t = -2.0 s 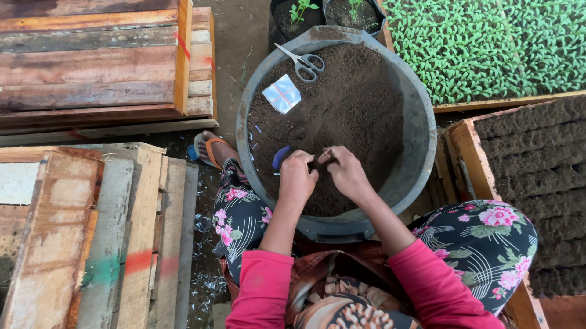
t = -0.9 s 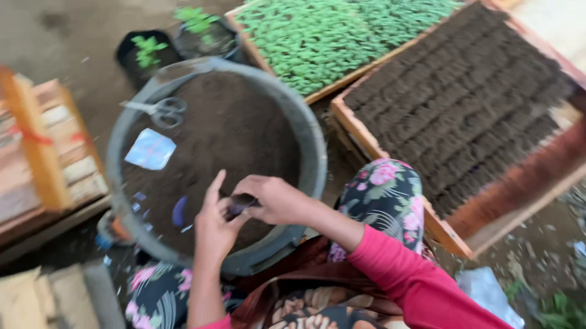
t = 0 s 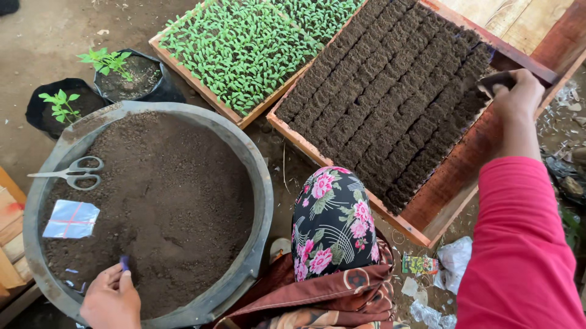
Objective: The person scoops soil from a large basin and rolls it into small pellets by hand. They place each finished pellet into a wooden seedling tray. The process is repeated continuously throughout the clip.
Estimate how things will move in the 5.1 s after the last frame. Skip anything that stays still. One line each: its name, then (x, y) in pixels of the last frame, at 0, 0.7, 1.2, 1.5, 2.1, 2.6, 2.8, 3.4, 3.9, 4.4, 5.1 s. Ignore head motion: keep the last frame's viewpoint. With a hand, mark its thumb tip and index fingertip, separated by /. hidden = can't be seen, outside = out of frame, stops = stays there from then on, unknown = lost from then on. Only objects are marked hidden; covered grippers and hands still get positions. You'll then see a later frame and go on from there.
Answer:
small soil-filled plastic bag: (494, 83) (486, 84) (483, 92) (483, 92) (483, 92) (483, 92) (483, 92) hidden hidden hidden hidden
small purple plastic seedling bag: (125, 263) (125, 262) (130, 259) (131, 259) (131, 258) (136, 263) (135, 263) (137, 246) (145, 252) (140, 256) (156, 247)
left hand: (126, 276)/(122, 267) (128, 274)/(122, 270) (132, 270)/(128, 267) (134, 269)/(129, 265) (133, 268)/(130, 264) (131, 268)/(134, 272) (131, 266)/(128, 281) (145, 251)/(145, 253) (139, 260)/(129, 265) (141, 264)/(130, 259) (180, 250)/(171, 241)
right hand: (497, 86)/(505, 75) (502, 100)/(484, 76) (460, 120)/(449, 93) (454, 116)/(445, 93) (413, 115)/(401, 89) (371, 102)/(363, 85) (313, 112)/(321, 86) (145, 266)/(137, 246) (200, 222)/(212, 205) (168, 204)/(168, 207) (136, 207)/(129, 213)

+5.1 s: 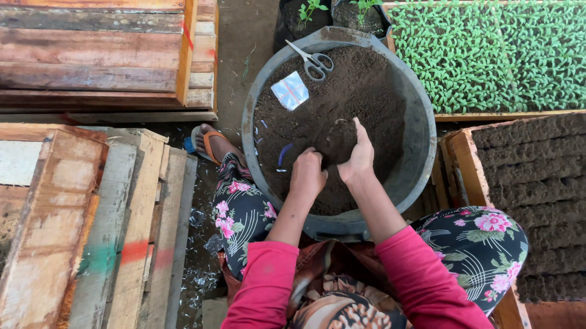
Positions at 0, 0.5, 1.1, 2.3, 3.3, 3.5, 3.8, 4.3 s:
small purple plastic seedling bag: (318, 159) (325, 161) (328, 166) outside outside hidden hidden hidden
small purple plastic seedling bag: (284, 154) (284, 154) (284, 154) (284, 154) (284, 154) (284, 154) (284, 154) (291, 141)
left hand: (323, 174)/(320, 163) (321, 171)/(321, 160) (326, 174)/(326, 148) (298, 149)/(303, 140) (272, 147)/(274, 136) (270, 146)/(273, 136) (287, 145)/(284, 140) (284, 141)/(283, 145)
right hand: (354, 120)/(343, 121) (333, 156)/(324, 155) (343, 166)/(338, 163) outside outside outside (453, 128)/(441, 116) (344, 145)/(338, 139)

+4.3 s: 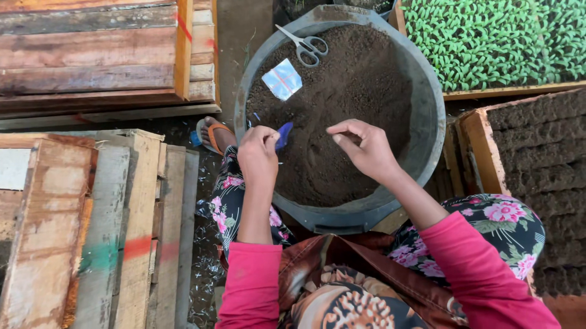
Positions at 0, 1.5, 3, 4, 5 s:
small purple plastic seedling bag: (284, 135) (288, 149) (300, 161) (551, 161) outside
left hand: (277, 135)/(275, 140) (292, 154)/(287, 145) (295, 164)/(295, 143) (329, 167)/(327, 146) (308, 160)/(304, 146)
right hand: (336, 138)/(330, 132) (317, 120)/(305, 127) (320, 156)/(311, 156) (497, 166)/(507, 149) outside

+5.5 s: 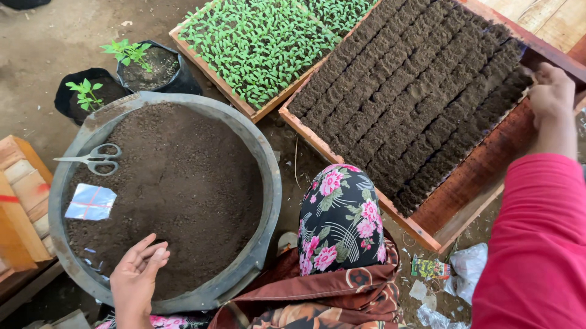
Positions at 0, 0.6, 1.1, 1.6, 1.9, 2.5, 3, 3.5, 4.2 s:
stack of shiny plastic bags: (91, 202) (91, 202) (91, 202) (91, 202) (91, 202) (92, 207) (147, 219) (163, 221) (157, 225)
left hand: (160, 249)/(154, 236) (166, 247)/(159, 231) (161, 252)/(152, 234) (134, 249)/(125, 234) (112, 236)/(100, 226) (105, 234)/(87, 222) (158, 221)/(154, 208) (171, 222)/(169, 219) (166, 231)/(147, 208)
right hand: (536, 96)/(542, 67) (487, 134)/(502, 133) (433, 186)/(444, 180) (339, 148)/(341, 129) (126, 187)/(112, 187) (102, 206)/(105, 190) (153, 211)/(137, 192) (171, 206)/(169, 208) (164, 212)/(164, 212)

